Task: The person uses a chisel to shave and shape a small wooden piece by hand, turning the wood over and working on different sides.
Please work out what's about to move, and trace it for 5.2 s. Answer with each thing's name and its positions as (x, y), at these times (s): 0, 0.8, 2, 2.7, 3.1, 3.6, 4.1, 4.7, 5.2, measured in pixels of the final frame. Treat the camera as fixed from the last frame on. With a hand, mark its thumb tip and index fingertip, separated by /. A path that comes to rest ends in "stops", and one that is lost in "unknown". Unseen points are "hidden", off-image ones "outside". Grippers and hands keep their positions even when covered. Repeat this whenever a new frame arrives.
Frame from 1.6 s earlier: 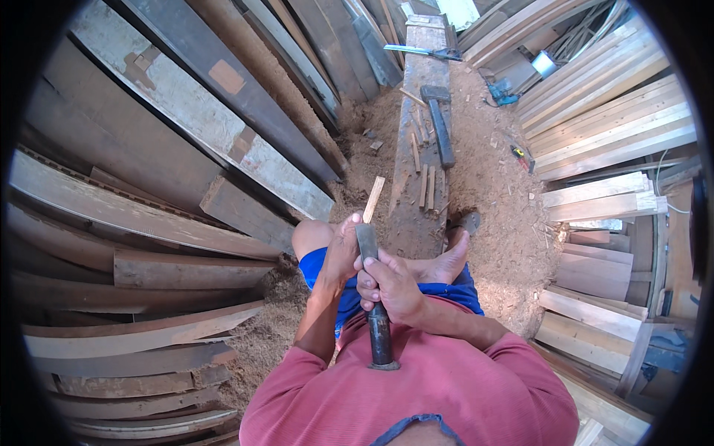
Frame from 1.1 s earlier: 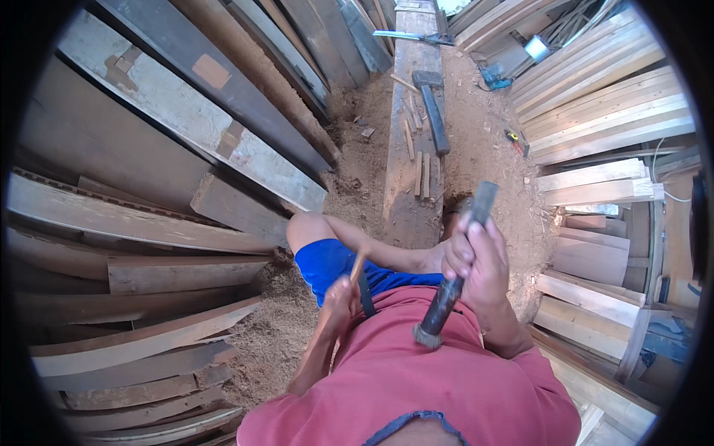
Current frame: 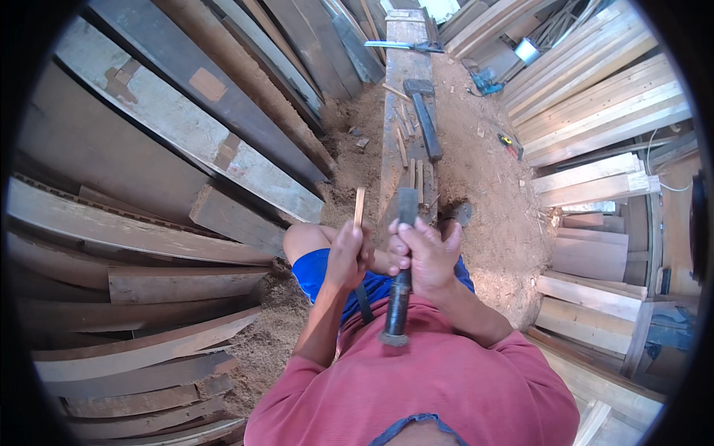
metal chisel with dark handle: (402, 271) (427, 266) (368, 291) (415, 261) (413, 243) (373, 298) (376, 286) (389, 280) (389, 295)
small thin wooden stick: (358, 221) (358, 254) (362, 201) (369, 242) (376, 226) (364, 212) (355, 203) (345, 229) (363, 253)
left hand: (354, 229)/(365, 240) (351, 262)/(363, 275) (346, 209)/(362, 222) (364, 252)/(369, 256) (363, 233)/(380, 249) (342, 226)/(356, 243) (342, 214)/(361, 221) (335, 236)/(352, 247) (348, 253)/(360, 272)
right hand: (404, 224)/(396, 229) (425, 225)/(417, 224) (360, 247)/(353, 250) (400, 223)/(400, 225) (411, 199)/(404, 200) (362, 257)/(355, 262) (367, 237)/(358, 240) (392, 228)/(383, 231) (387, 246)/(377, 252)

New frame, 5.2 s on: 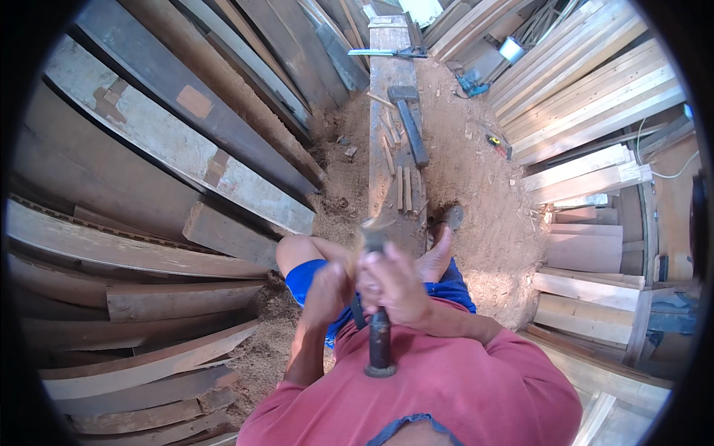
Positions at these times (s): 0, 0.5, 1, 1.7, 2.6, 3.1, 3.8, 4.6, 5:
metal chisel with dark handle: (378, 304) (363, 297) (398, 297) (377, 304) (391, 260) (376, 307) (397, 255) (414, 294) (357, 300)
small thin wooden stick: (353, 263) (350, 204) (368, 278) (349, 248) (351, 205) (355, 250) (368, 246) (366, 293) (342, 212)
left hand: (338, 264)/(351, 282) (335, 217)/(349, 227) (357, 289)/(361, 298) (341, 260)/(351, 272) (338, 212)/(357, 218) (343, 262)/(360, 267) (367, 255)/(375, 261) (353, 297)/(359, 307) (327, 223)/(345, 232)
right hand: (374, 257)/(364, 263) (352, 250)/(345, 252) (403, 258)/(392, 265) (364, 263)/(359, 270) (395, 211)/(384, 207) (369, 260)/(359, 264) (376, 228)/(371, 224) (431, 247)/(420, 252) (342, 254)/(334, 259)

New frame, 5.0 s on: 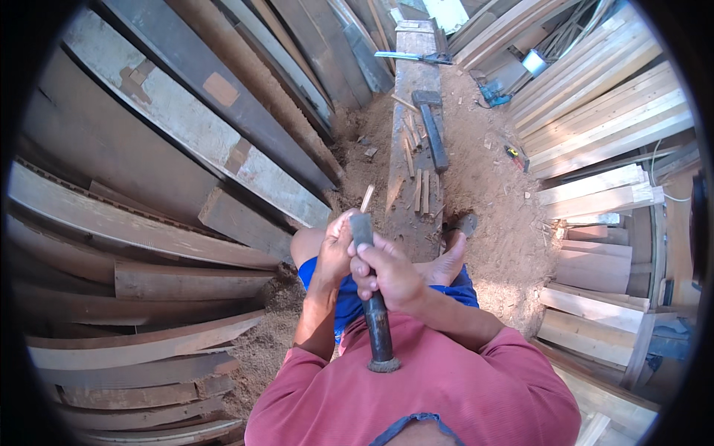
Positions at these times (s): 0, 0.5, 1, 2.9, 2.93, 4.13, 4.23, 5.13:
metal chisel with dark handle: (373, 294) (396, 307) (423, 247) (371, 297) (371, 299) (434, 264) stops
small thin wooden stick: (364, 207) (376, 220) (389, 233) (366, 199) (366, 201) (408, 258) stops
left hand: (348, 217)/(364, 227) (369, 278)/(365, 282) (388, 241)/(389, 237) (346, 206)/(364, 219) (346, 210)/(363, 224) outside/(417, 440) outside (188, 402)/(221, 422)
right hand: (361, 248)/(353, 252) (415, 254)/(402, 262) (399, 218)/(403, 216) (361, 247)/(353, 251) (361, 251)/(353, 254) (420, 233)/(420, 239) (419, 234)/(419, 241) (426, 232)/(424, 238)

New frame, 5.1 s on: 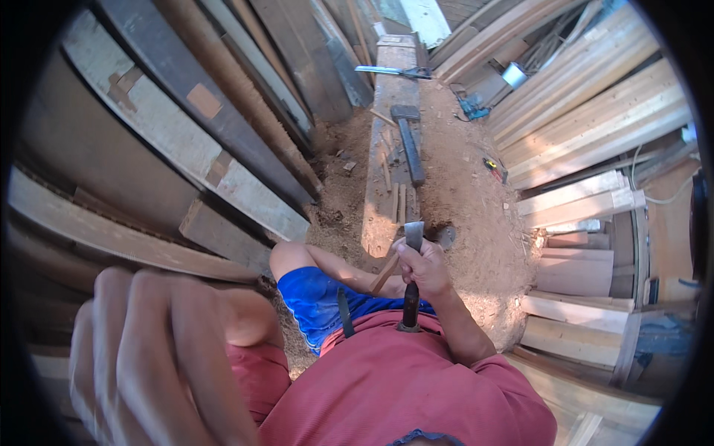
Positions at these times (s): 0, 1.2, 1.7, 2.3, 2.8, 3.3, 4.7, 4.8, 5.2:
metal chisel with dark handle: (412, 279) (360, 311) (408, 283) (360, 315) (384, 287) (371, 310) (405, 266) (409, 267) (396, 267)
small thin wooden stick: (386, 271) (356, 228) (346, 269) (347, 232) (346, 238) (351, 254) (372, 254) (376, 254) (367, 248)
left hand: (168, 398)/(199, 417) (339, 241)/(350, 258) (338, 275)/(346, 287) (332, 247)/(348, 257) (336, 249)/(351, 262) (342, 268)/(350, 281) (364, 266)/(366, 266) (361, 265)/(370, 271) (356, 251)/(370, 268)
right hand: (402, 244)/(399, 250) (353, 268)/(344, 273) (420, 235)/(410, 239) (347, 271)/(339, 279) (387, 237)/(379, 242) (378, 264)/(368, 272) (387, 235)/(390, 239) (393, 235)/(396, 240) (401, 226)/(394, 223)

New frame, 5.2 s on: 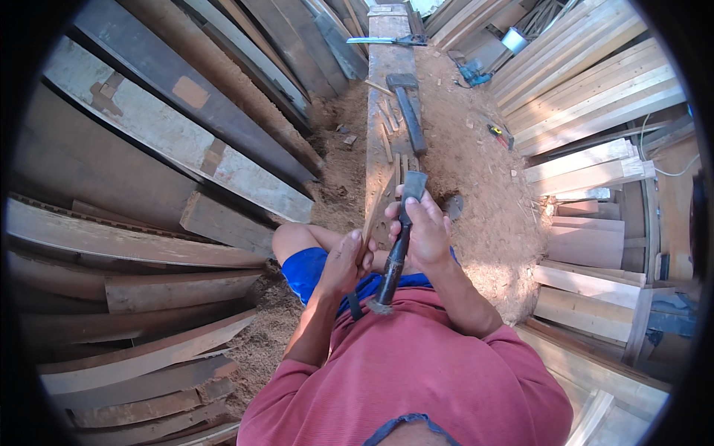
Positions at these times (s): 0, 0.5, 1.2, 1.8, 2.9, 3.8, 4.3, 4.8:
metal chisel with dark handle: (399, 245) (374, 293) (383, 292) (380, 261) (356, 292) (359, 289) (376, 297) (411, 247)
small thin wooden stick: (368, 226) (357, 219) (357, 243) (347, 202) (334, 191) (346, 189) (352, 238) (370, 232)
left hand: (356, 230)/(373, 247) (341, 237)/(353, 248) (348, 261)/(361, 271) (323, 209)/(346, 218) (315, 199)/(337, 212) (323, 202)/(343, 213) (345, 260)/(351, 266) (355, 248)/(358, 249)
right hand: (402, 200)/(394, 197) (362, 245)/(353, 249) (377, 245)/(365, 249) (379, 211)/(365, 208) (342, 236)/(333, 239) (345, 237)/(338, 241) (374, 246)/(366, 252) (392, 210)/(393, 212)

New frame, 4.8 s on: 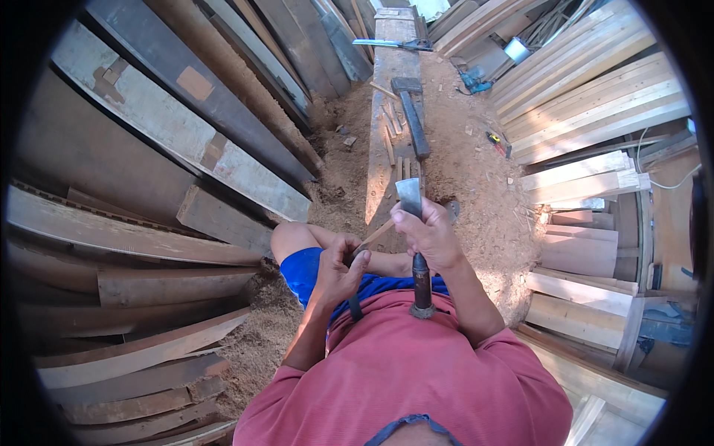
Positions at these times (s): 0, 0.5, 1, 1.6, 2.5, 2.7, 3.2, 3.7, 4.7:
metal chisel with dark handle: (417, 250) (397, 248) (384, 295) (411, 243) (376, 278) (370, 295) (429, 270) (373, 300) (444, 282)
small thin wooden stick: (376, 234) (365, 222) (361, 238) (376, 238) (360, 194) (365, 196) (352, 243) (361, 207) (359, 282)
left hand: (360, 249)/(361, 250) (358, 222)/(373, 236) (351, 247)/(360, 266) (360, 242)/(381, 254) (342, 207)/(363, 220) (342, 205)/(358, 220) (342, 253)/(355, 267) (344, 222)/(357, 238) (347, 281)/(354, 298)
right hand: (401, 212)/(400, 215) (406, 201)/(396, 197) (382, 248)/(373, 253) (388, 211)/(385, 212) (373, 225)/(362, 226) (358, 247)/(350, 252) (438, 216)/(427, 218) (362, 255)/(354, 262) (454, 226)/(444, 233)

